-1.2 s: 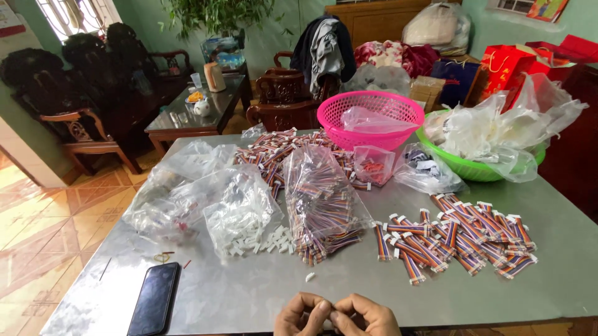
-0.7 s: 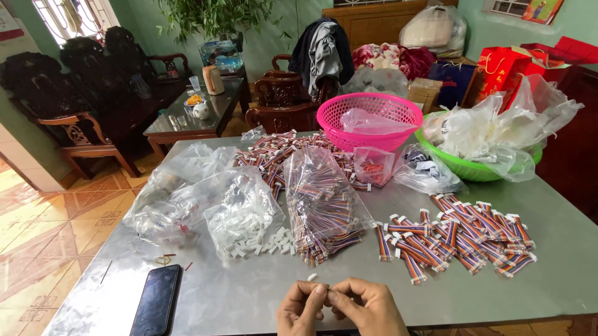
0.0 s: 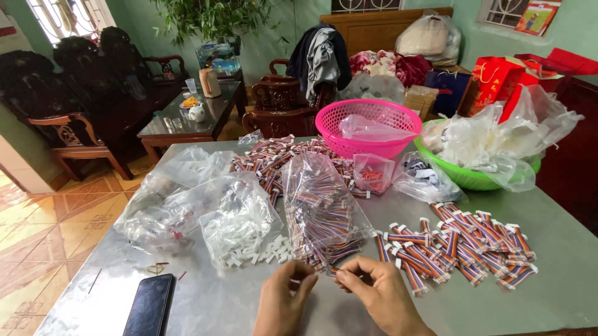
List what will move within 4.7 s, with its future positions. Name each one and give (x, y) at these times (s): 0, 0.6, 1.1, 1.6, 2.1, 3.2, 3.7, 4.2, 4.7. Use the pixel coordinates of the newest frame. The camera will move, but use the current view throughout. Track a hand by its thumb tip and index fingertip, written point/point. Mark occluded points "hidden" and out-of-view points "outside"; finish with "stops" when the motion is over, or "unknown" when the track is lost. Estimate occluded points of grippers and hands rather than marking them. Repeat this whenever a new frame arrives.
short multicolored ribbon cable: (333, 272) (332, 276) (333, 278) (336, 280) (335, 281) (337, 281) (333, 279) stops
left hand: (315, 277)/(312, 278) (320, 271)/(324, 263) (321, 273)/(325, 265) (326, 281)/(329, 269) (322, 282)/(326, 271) (321, 275)/(327, 269) (322, 273)/(326, 282) (326, 276)/(326, 292) (320, 272)/(320, 287)
right hand: (337, 273)/(337, 283) (336, 276)/(331, 280) (337, 277)/(334, 283) (340, 278)/(345, 291) (337, 284)/(337, 288) (333, 282)/(336, 297) (334, 285)/(331, 290) (334, 284)/(337, 294) (326, 287)/(327, 295)

